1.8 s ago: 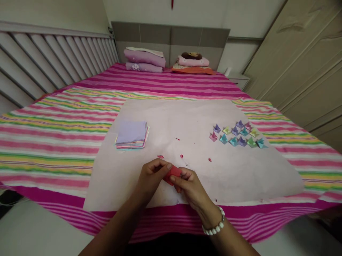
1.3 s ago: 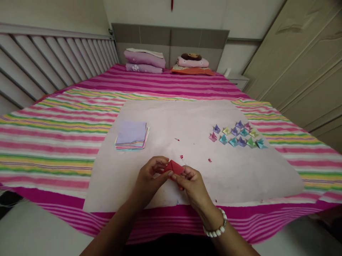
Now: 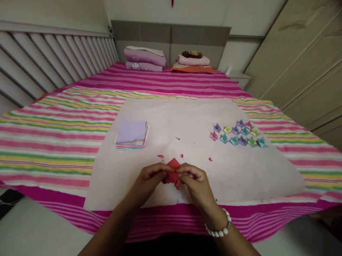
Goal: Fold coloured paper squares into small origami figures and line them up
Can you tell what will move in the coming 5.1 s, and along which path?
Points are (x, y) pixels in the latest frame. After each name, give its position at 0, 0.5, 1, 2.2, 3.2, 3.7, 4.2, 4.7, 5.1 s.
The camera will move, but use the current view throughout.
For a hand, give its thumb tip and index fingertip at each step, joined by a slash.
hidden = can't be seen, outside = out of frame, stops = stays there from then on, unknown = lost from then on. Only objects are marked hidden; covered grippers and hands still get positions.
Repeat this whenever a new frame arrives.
right hand: (178, 174)/(177, 171) (175, 172)/(178, 160) (176, 172)/(182, 154) (175, 172)/(175, 177) (178, 168)/(176, 171) (175, 171)/(176, 174) (176, 172)/(175, 166) (177, 170)/(174, 169) (179, 167)/(179, 165)

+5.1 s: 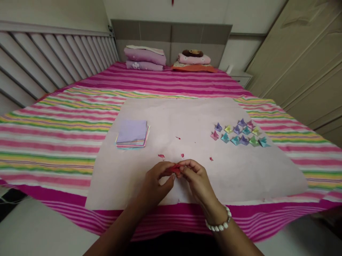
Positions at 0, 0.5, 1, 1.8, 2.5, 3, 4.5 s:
left hand: (174, 175)/(177, 166) (174, 171)/(174, 169) (175, 164)/(175, 167) (173, 162)/(171, 166) (173, 168)/(171, 165) (176, 167)/(172, 164) (173, 165)/(176, 163)
right hand: (180, 167)/(180, 165) (173, 173)/(175, 171) (169, 175)/(171, 179) (170, 173)/(170, 181) (177, 169)/(179, 163) (177, 169)/(178, 162) (179, 166)/(179, 165)

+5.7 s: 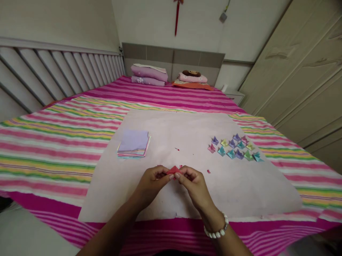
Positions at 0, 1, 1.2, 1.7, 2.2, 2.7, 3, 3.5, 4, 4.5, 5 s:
red origami figure: (174, 171) (176, 172) (176, 172) (175, 173) (174, 173) (173, 175) (173, 176) (176, 176) (175, 176) (173, 177) (172, 178)
right hand: (175, 174)/(175, 177) (176, 174)/(178, 174) (177, 175)/(181, 168) (176, 176)/(181, 169) (176, 177)/(176, 170) (176, 177)/(174, 171) (176, 178)/(175, 174) (176, 179)/(176, 174) (175, 178)/(177, 176) stops

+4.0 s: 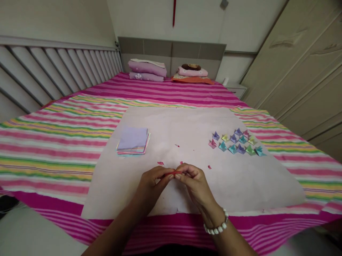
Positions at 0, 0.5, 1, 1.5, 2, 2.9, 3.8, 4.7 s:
red origami figure: (175, 173) (173, 174) (172, 175) (174, 171) (176, 172) (176, 159) stops
left hand: (172, 175)/(177, 174) (171, 173)/(172, 175) (171, 170)/(172, 177) (168, 168)/(169, 170) (170, 171)/(174, 171) (173, 159)/(175, 159) (169, 164)/(175, 162) (171, 161)/(174, 160)
right hand: (175, 175)/(177, 173) (175, 172)/(176, 175) (175, 169)/(177, 174) (176, 167)/(179, 172) (176, 164)/(176, 172) (179, 159)/(177, 161) (179, 161)/(177, 161) (179, 163)/(174, 165)

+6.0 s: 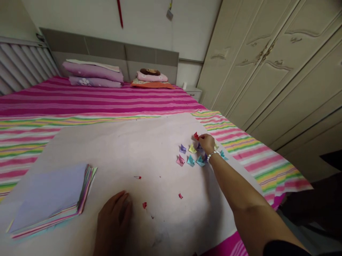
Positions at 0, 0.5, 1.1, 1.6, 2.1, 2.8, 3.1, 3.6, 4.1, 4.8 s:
lavender paper square: (51, 196) (51, 196) (51, 196) (51, 196) (51, 196) (51, 196) (51, 196) (51, 196) (85, 174) (104, 229)
left hand: (128, 204)/(128, 195) (112, 209)/(115, 198) (73, 206)/(70, 192) (68, 207)/(71, 192) (69, 207)/(71, 193) (68, 205)/(73, 192) (67, 202)/(74, 193) (76, 204)/(70, 192) (81, 201)/(38, 198) (75, 218)/(111, 205)
right hand: (200, 139)/(198, 138) (183, 142)/(183, 142) (88, 201)/(83, 201) (82, 201)/(79, 198) (79, 202)/(77, 200) (80, 204)/(78, 201) (78, 200)/(78, 203) (81, 198)/(70, 201) (100, 174)/(107, 176) (130, 247)/(122, 251)

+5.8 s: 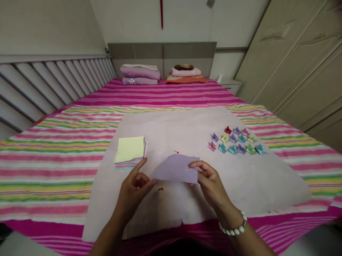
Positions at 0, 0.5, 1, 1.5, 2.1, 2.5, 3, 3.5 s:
lavender paper square: (176, 169) (181, 183) (178, 177) (173, 165) (166, 168) (170, 166) (175, 170) (175, 175)
left hand: (157, 179)/(147, 158) (149, 171)/(163, 169) (157, 196)/(163, 175) (162, 168)/(151, 154) (168, 168)/(169, 167) (174, 173)/(178, 176) (177, 179)/(178, 177) (174, 177)/(171, 172)
right hand: (191, 171)/(190, 167) (196, 185)/(196, 183) (196, 182)/(196, 181) (186, 169)/(192, 154) (181, 184)/(180, 167) (178, 177)/(179, 179) (179, 174)/(181, 170) (177, 178)/(178, 178)

